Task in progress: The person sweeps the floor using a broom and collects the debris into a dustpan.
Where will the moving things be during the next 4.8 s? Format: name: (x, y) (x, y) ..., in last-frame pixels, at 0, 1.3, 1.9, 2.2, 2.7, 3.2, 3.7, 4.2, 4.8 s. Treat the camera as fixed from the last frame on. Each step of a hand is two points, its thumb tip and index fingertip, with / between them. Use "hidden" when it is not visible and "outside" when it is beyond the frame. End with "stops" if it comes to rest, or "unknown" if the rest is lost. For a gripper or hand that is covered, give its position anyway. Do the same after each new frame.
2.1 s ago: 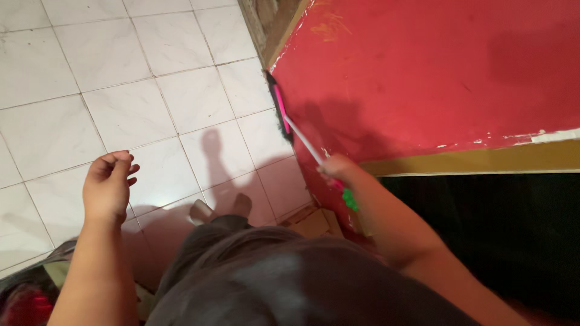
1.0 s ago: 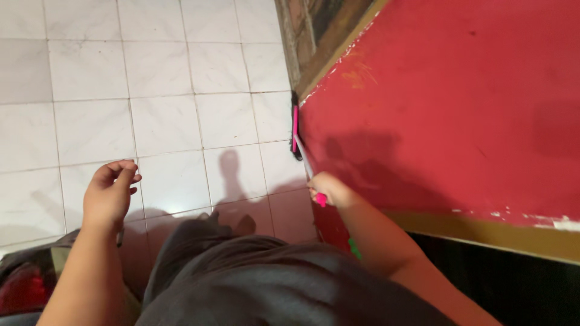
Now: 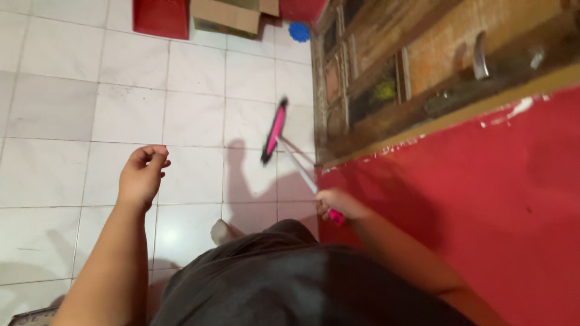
pink broom with black bristles: (295, 163) (277, 41) (202, 3) outside outside outside outside outside (212, 43)
left hand: (164, 152)/(164, 151) (181, 92)/(179, 99) (145, 15)/(146, 23) outside (130, 28)/(131, 38) (151, 28)/(153, 40) (188, 37)/(190, 48) (187, 51)/(188, 61) (218, 96)/(218, 104)
right hand: (317, 198)/(319, 203) (291, 65)/(294, 65) (247, 9)/(247, 13) outside outside outside outside outside outside

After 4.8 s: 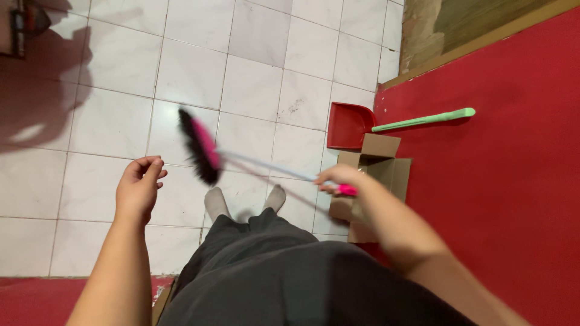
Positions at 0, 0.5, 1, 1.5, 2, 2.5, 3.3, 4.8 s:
pink broom with black bristles: (263, 164) (310, 150) (274, 170) (330, 135) (220, 118) (232, 35) (317, 75) (387, 52)
left hand: (159, 162)/(158, 161) (179, 145)/(178, 144) (193, 139)/(191, 139) (222, 128)/(219, 128) (184, 81)/(182, 82) (130, 34)/(131, 40) (262, 31)/(260, 37) (385, 59)/(381, 61)
right hand: (317, 182)/(315, 179) (357, 198)/(355, 198) (323, 191)/(320, 185) (369, 176)/(371, 178) (267, 128)/(267, 131) (274, 61)/(274, 67) (337, 97)/(332, 97) (438, 116)/(448, 117)

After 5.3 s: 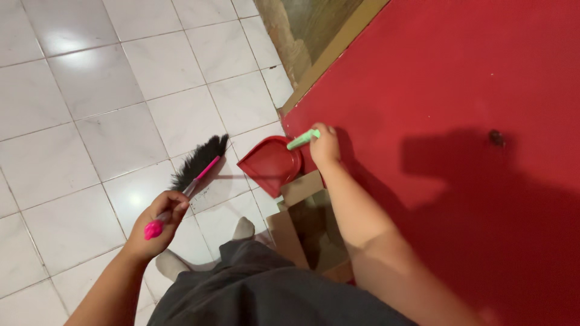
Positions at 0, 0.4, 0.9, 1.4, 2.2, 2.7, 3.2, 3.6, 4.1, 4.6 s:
pink broom with black bristles: (186, 192) (164, 203) (126, 218) (84, 242) (128, 227) (142, 219) (166, 226) (127, 227) (133, 191) (210, 222)
red dustpan with green handle: (272, 164) (249, 138) (129, 157) (113, 221) (171, 214) (134, 229) (106, 223) (113, 221) stops
left hand: (187, 205)/(186, 206) (190, 225)/(185, 211) (150, 235)/(119, 194) (98, 244)/(85, 229) (69, 249)/(50, 235) (5, 265)/outside outside outside (19, 296)/(7, 285) (74, 269)/(71, 261)
right hand: (313, 136)/(314, 127) (245, 137)/(235, 127) (125, 193)/(105, 191) (44, 254)/(5, 239) (148, 224)/(153, 226) (175, 223)/(183, 211) (192, 237)/(197, 243) (165, 242)/(170, 249) (168, 205)/(168, 212) (251, 254)/(252, 258)

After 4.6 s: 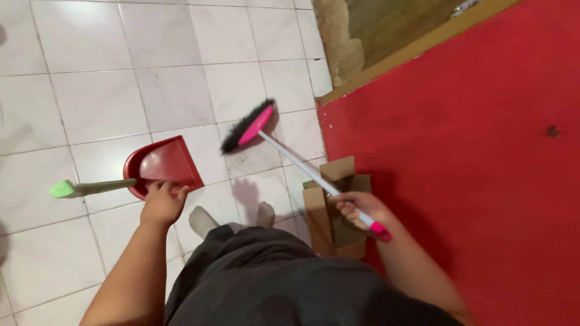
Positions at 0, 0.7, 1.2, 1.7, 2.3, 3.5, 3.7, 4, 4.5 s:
pink broom with black bristles: (304, 168) (314, 143) (346, 159) (335, 170) (328, 178) (258, 251) (265, 225) (282, 245) (255, 226)
left hand: (185, 188)/(175, 184) (224, 196)/(215, 191) (237, 186)/(229, 181) (238, 204)/(228, 199) (201, 207)/(189, 205) (120, 259)/(116, 252) (114, 257)/(109, 253) (86, 236)/(65, 236) (99, 217)/(64, 189)
right hand: (338, 197)/(338, 200) (330, 172)/(329, 173) (385, 205)/(379, 196) (343, 195)/(339, 198) (349, 218)/(349, 220) (271, 281)/(274, 287) (276, 257)/(276, 260) (305, 291)/(300, 292) (267, 259)/(271, 263)

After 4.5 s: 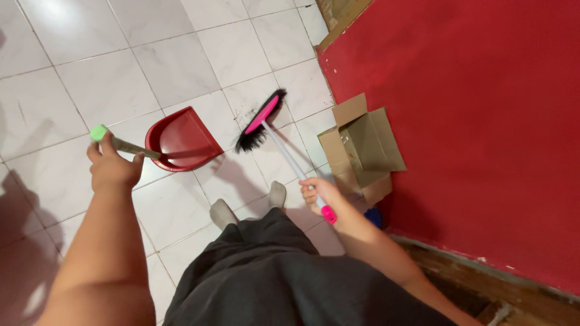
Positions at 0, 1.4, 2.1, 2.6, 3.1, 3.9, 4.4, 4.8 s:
pink broom with black bristles: (285, 154) (289, 110) (283, 120) (270, 142) (266, 148) (274, 132) (269, 139) (296, 161)
red dustpan with green handle: (182, 140) (219, 146) (218, 148) (221, 151) (220, 149) (198, 159) (199, 158) (210, 166)
left hand: (143, 157)/(107, 134) (188, 150)/(176, 139) (196, 152)/(185, 139) (203, 156)/(198, 148) (201, 158)/(198, 148) (175, 174)/(175, 160) (171, 175)/(169, 163) (185, 177)/(183, 166)
right hand: (303, 183)/(307, 186) (309, 146)/(311, 144) (335, 173)/(332, 165) (325, 183)/(318, 178) (293, 183)/(292, 184) (293, 173)/(296, 169) (321, 191)/(315, 181) (312, 198)/(312, 194)

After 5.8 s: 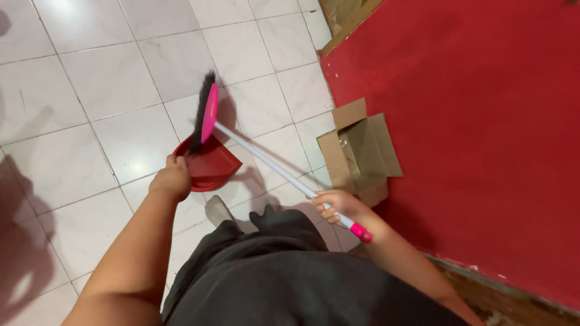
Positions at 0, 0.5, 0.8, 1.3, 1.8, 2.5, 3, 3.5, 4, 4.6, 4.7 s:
pink broom with black bristles: (268, 161) (324, 146) (319, 142) (269, 218) (265, 203) (149, 235) (221, 188) (190, 149) (228, 168) (197, 225) (198, 231)
red dustpan with green handle: (208, 165) (208, 194) (214, 216) (213, 231) (204, 233) (179, 260) (172, 256) (173, 246) (174, 247) (172, 277) (167, 286)
left hand: (180, 178)/(181, 166) (183, 220)/(173, 211) (186, 246)/(180, 236) (194, 251)/(183, 241) (185, 258)/(178, 246) (176, 298)/(169, 296) (169, 287)/(161, 290) (163, 285)/(156, 284) (161, 292)/(154, 285) outside/(146, 320) outside/(145, 324)
right hand: (315, 200)/(312, 200) (353, 185)/(353, 186) (341, 170)/(343, 174) (319, 233)/(312, 230) (301, 233)/(298, 231) (210, 232)/(212, 235) (272, 195)/(270, 200) (250, 160)/(243, 166) (274, 182)/(271, 188) (256, 236)/(256, 237) (253, 241)/(255, 242)

